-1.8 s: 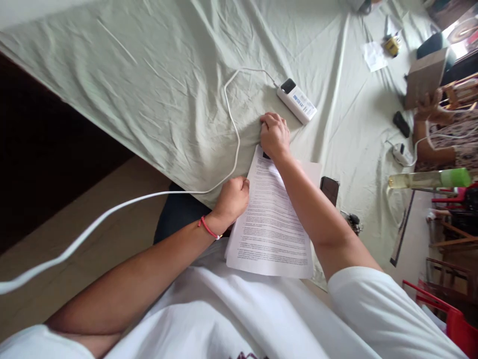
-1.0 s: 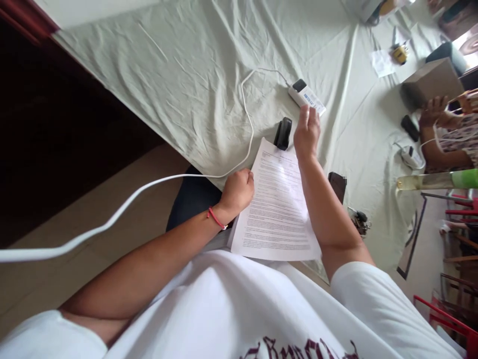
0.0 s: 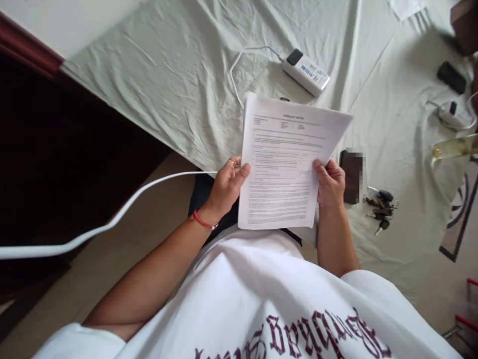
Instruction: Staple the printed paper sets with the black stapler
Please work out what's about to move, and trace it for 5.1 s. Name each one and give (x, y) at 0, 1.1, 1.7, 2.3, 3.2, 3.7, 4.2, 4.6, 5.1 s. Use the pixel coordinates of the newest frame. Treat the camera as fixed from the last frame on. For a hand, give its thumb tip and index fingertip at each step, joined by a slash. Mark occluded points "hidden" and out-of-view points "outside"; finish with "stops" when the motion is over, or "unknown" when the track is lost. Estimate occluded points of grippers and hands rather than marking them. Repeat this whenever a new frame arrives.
stack of printed paper sheets: (285, 165) (286, 166) (298, 165) (287, 169) (285, 171) (282, 174) (289, 176) stops
left hand: (251, 164)/(253, 165) (253, 168)/(249, 168) (243, 163)/(241, 173) (242, 164)/(239, 178) (243, 166)/(243, 174) (248, 167)/(248, 172) (258, 171)/(260, 165) (273, 181)/(270, 173) (263, 192)/(264, 185)
right hand: (315, 162)/(312, 157) (316, 161)/(316, 162) (332, 162)/(328, 163) (316, 166)/(312, 171) (322, 164)/(319, 168) (315, 164)/(315, 164) (315, 173)/(306, 167) (313, 173)/(304, 170) (317, 166)/(306, 167)

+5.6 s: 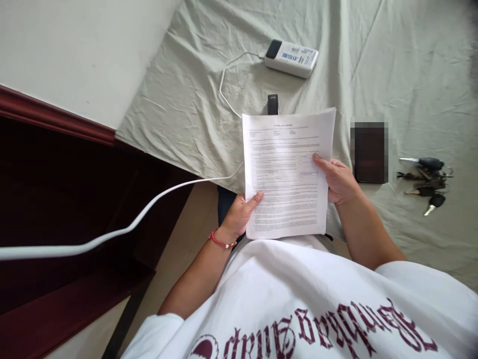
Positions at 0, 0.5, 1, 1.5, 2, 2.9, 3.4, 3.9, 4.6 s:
stack of printed paper sheets: (288, 177) (285, 192) (292, 191) (295, 192) (297, 189) (302, 189) (305, 194) (300, 183) (300, 190)
black stapler: (273, 105) (273, 105) (273, 105) (273, 105) (273, 105) (273, 105) (273, 105) (273, 105) (274, 120)
left hand: (265, 193)/(269, 188) (253, 196)/(267, 198) (254, 166)/(261, 165) (265, 157)/(264, 164) (263, 146)/(260, 151) (269, 148)/(266, 149) (267, 152)/(263, 153) (267, 145)/(267, 152) (263, 144)/(267, 153)
right hand: (311, 155)/(305, 159) (298, 163)/(299, 173) (312, 168)/(311, 173) (318, 154)/(314, 166) (319, 154)/(314, 165) (325, 154)/(325, 166) (323, 159)/(325, 169) (328, 155)/(329, 161) (254, 98)/(257, 77)

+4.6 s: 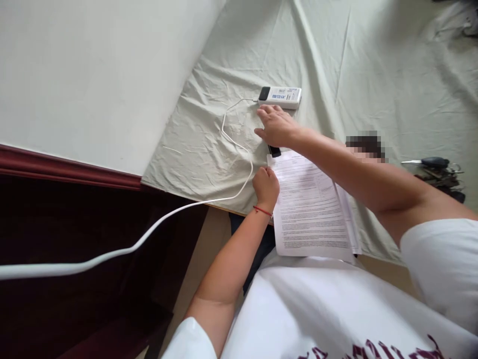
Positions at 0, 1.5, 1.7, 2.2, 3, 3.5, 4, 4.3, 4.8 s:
stack of printed paper sheets: (310, 206) (305, 209) (304, 215) (301, 214) (297, 212) (292, 197) (291, 193) (292, 191) (295, 193)
black stapler: (274, 149) (276, 158) (277, 155) (276, 136) stops
left hand: (267, 169)/(272, 176) (282, 181)/(282, 190) (280, 188)/(281, 194) (272, 191)/(266, 201) (265, 205)/(262, 201) (268, 203)/(267, 201) (256, 193)/(258, 197) (257, 195)/(255, 196) (254, 194)/(253, 198)
right hand: (254, 133)/(254, 116) (264, 136)/(259, 138) (260, 132)/(262, 134) (295, 169)/(294, 154) (314, 189)/(305, 180) (309, 174)/(304, 176) (315, 171)/(316, 175) (317, 168)/(316, 172) (321, 165)/(321, 172)

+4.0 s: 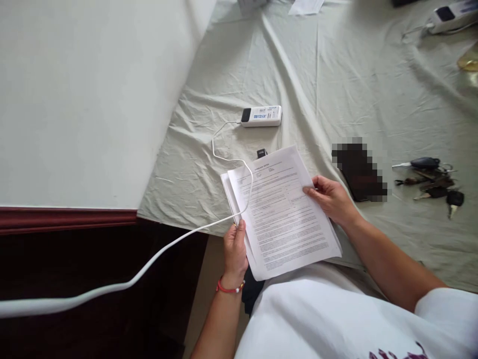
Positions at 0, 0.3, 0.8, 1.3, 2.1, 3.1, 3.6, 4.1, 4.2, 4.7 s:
left hand: (246, 219)/(251, 220) (248, 221)/(248, 218) (245, 219)/(246, 221) (242, 219)/(243, 221) (237, 217)/(230, 215) (245, 217)/(243, 219) (237, 217)/(237, 220) (238, 218)/(232, 216) (238, 218)/(237, 216) (243, 218)/(241, 222)

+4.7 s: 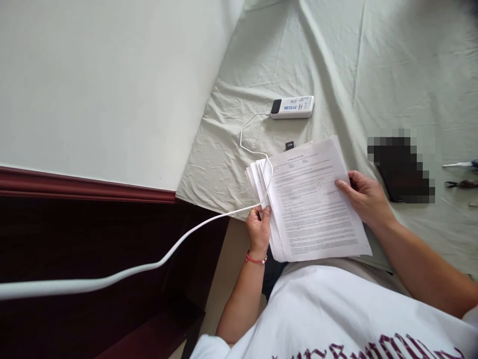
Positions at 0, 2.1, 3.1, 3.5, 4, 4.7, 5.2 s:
stack of printed paper sheets: (311, 203) (313, 199) (317, 216) (316, 217) (315, 220) (319, 217) (332, 222)
left hand: (268, 207)/(265, 210) (263, 210)/(266, 208) (274, 214)/(268, 203) (278, 219)/(275, 210) (286, 219)/(279, 209) (295, 228)/(296, 212) (290, 208)/(289, 189)
right hand: (335, 181)/(335, 184) (337, 181)/(339, 185) (337, 189)/(351, 200) (340, 187)/(353, 198) (336, 183)/(344, 166) (339, 187)/(329, 187) (338, 199)/(337, 200)

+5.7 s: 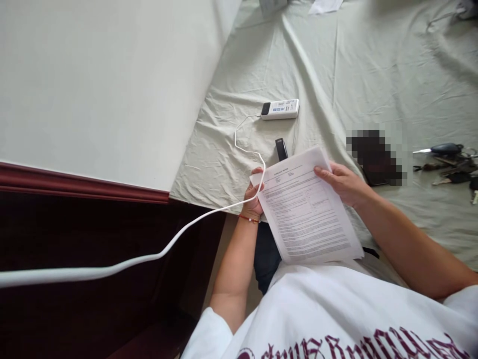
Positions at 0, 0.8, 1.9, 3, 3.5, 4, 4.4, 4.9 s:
stack of printed paper sheets: (306, 207) (304, 210) (305, 213) (309, 214) (318, 215) (318, 208) (316, 213) (311, 214)
right hand: (315, 167)/(310, 168) (301, 156)/(287, 147) (300, 159)/(297, 157) (309, 166)/(316, 169) (314, 164)/(320, 163) (325, 160)/(330, 161) (324, 162)/(329, 164) (306, 156)/(303, 134)

